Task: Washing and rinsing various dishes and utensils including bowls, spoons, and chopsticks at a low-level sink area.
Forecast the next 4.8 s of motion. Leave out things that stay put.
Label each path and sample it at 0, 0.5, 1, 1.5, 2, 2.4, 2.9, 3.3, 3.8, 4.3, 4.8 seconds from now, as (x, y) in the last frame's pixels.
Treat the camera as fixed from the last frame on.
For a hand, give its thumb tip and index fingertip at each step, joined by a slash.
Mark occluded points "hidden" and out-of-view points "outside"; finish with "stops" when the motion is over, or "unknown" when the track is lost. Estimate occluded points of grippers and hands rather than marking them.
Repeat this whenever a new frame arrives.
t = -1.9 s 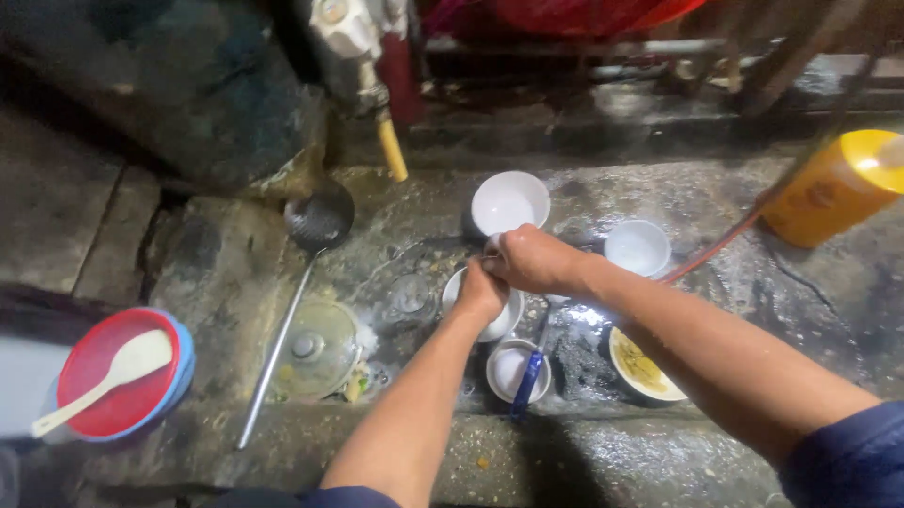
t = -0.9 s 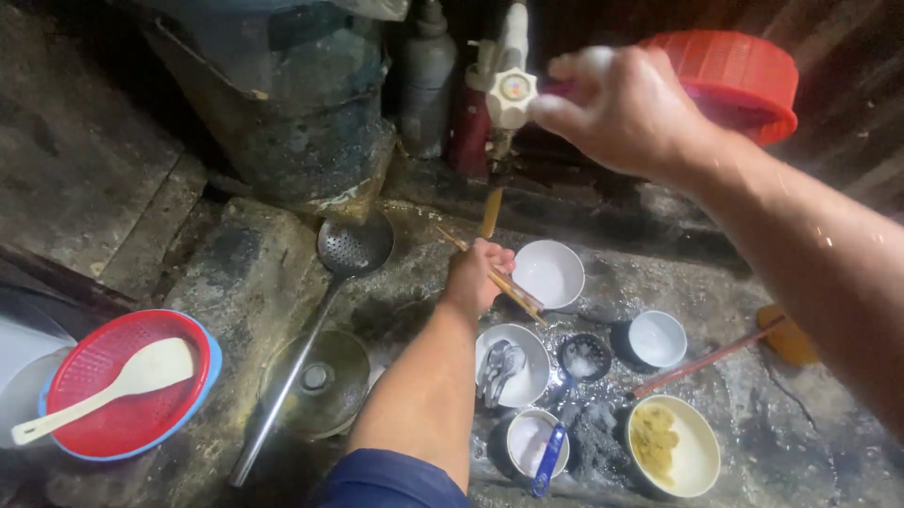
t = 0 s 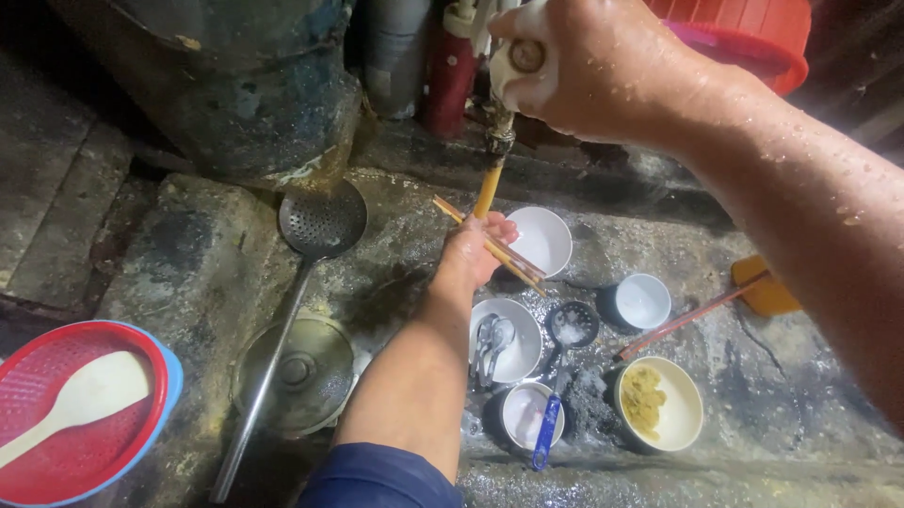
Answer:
bundle of wooden chopsticks: (490, 246) (486, 237) (478, 226) (469, 213) (456, 221) (465, 231) (477, 251) (449, 223) (436, 224) (471, 232) (488, 236)
left hand: (474, 213)/(500, 217) (481, 202)/(492, 210) (449, 178)/(467, 189) (418, 189)/(446, 195) (445, 176)/(465, 208) (463, 200)/(486, 228) (454, 176)/(464, 199) (452, 197)/(477, 217) (428, 192)/(459, 199) (475, 200)/(488, 219) (479, 201)/(491, 206)
right hand: (525, 87)/(493, 24) (500, 182)/(500, 170) (463, 217)/(451, 207) (457, 206)/(445, 181) (486, 237)/(470, 242) (505, 253)/(497, 259) (496, 278)/(489, 292) (480, 229)/(490, 223) (439, 235)/(433, 237) (506, 267)/(500, 293) (481, 190)/(467, 188)

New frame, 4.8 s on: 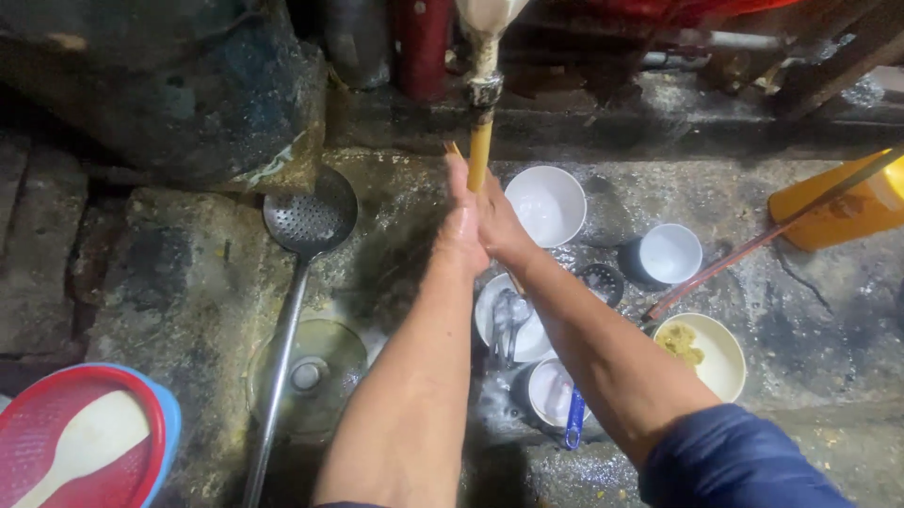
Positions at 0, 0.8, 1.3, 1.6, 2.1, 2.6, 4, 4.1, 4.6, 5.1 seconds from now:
bundle of wooden chopsticks: (484, 219) (475, 226) (481, 240) (483, 249) (475, 256) (487, 246) (478, 239) (477, 243) (469, 236) (472, 224)
left hand: (470, 179)/(485, 181) (458, 172)/(469, 184) (463, 192)/(467, 195) (446, 175)/(469, 180) (430, 176)/(458, 201) (477, 200)/(476, 203) (475, 209)/(473, 211) (472, 216)/(469, 213) (475, 210)/(467, 210) (468, 191)/(466, 188)
right hand: (466, 173)/(453, 169) (466, 187)/(459, 164) (505, 268)/(493, 269) (497, 289)/(496, 282) (494, 284)/(485, 302) (508, 277)/(497, 300) (509, 277)/(497, 296) (509, 282)/(497, 299) (512, 272)/(504, 292) (534, 275)/(533, 262)

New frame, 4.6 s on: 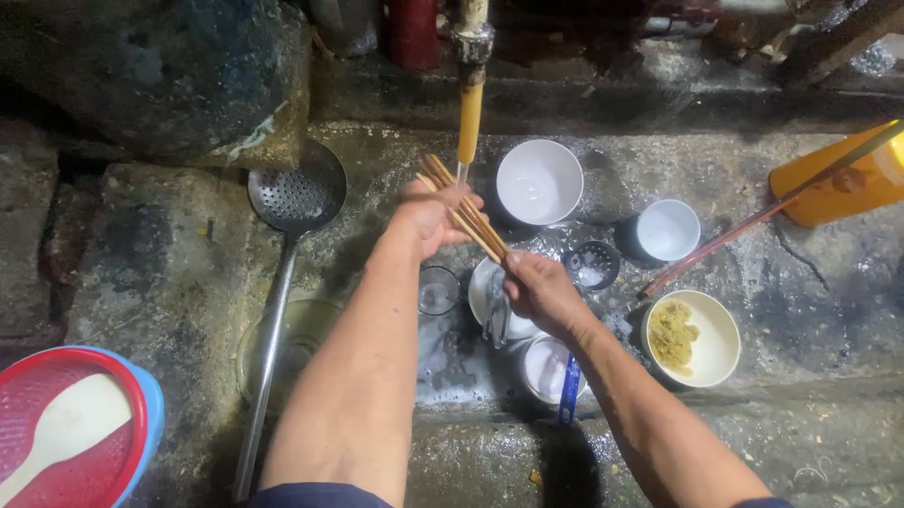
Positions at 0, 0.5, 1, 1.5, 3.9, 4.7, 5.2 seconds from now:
bundle of wooden chopsticks: (465, 212) (468, 199) (438, 171) (437, 170) outside hidden hidden
metal spoons: (496, 306) (496, 306) (496, 306) (496, 306) (496, 306) (488, 258) (467, 233)
left hand: (471, 184)/(463, 184) (463, 164)/(462, 160) (465, 159)/(476, 189) (448, 152)/(470, 178) outside (324, 317)/(321, 323) (450, 196)/(449, 196)
right hand: (509, 249)/(501, 270) (531, 252)/(531, 239) (456, 214)/(454, 237) (490, 235)/(476, 244) (515, 279)/(526, 287) (500, 267)/(495, 276) (469, 240)/(463, 258)

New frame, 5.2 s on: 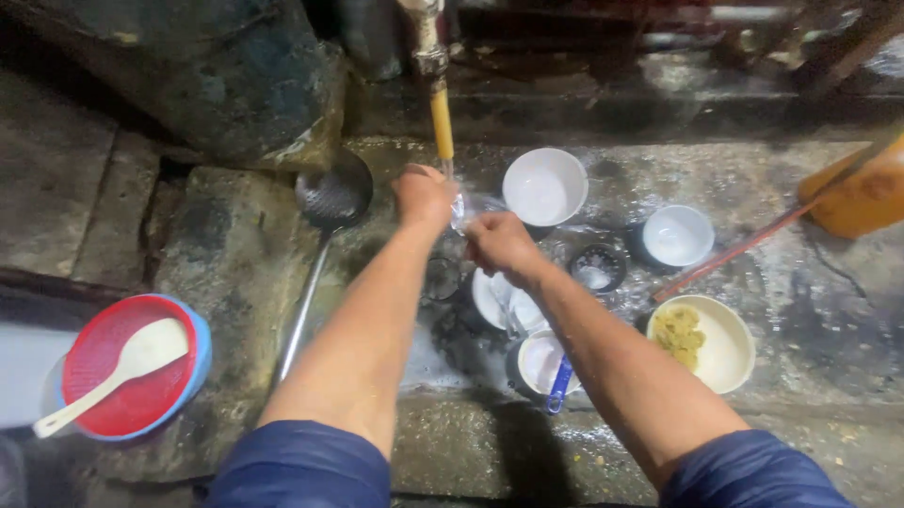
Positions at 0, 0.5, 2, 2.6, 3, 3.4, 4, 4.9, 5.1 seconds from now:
metal spoons: (462, 216) (481, 202) (472, 214) (466, 220) (472, 219) (453, 218) (462, 216) stops
left hand: (453, 186)/(453, 187) (479, 175)/(477, 175) (466, 214)/(455, 206) (459, 202)/(453, 193) (472, 205)/(465, 199) (444, 177)/(452, 190) (471, 195)/(465, 192) (467, 200)/(468, 190) (469, 192)/(462, 183)
right hand: (468, 225)/(463, 241) (474, 201)/(469, 227) (468, 225)/(470, 245) (475, 233)/(479, 250) (473, 230)/(478, 252) (450, 229)/(452, 223) (469, 227)/(465, 229) (471, 229)/(476, 230) (469, 224)/(473, 230)

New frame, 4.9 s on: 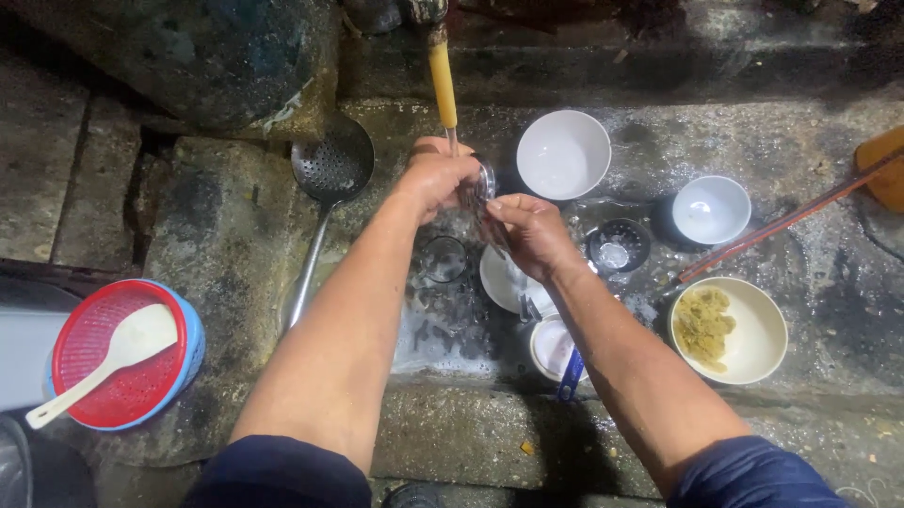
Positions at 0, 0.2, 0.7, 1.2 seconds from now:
metal spoons: (483, 198) (480, 198) (488, 192) (466, 161)
left hand: (480, 174)/(481, 163) (482, 165)/(475, 154) (483, 155)/(472, 145) (478, 156)/(471, 142)
right hand: (485, 207)/(490, 208) (482, 202)/(487, 208) (493, 209)/(495, 216) (522, 275)/(523, 265)

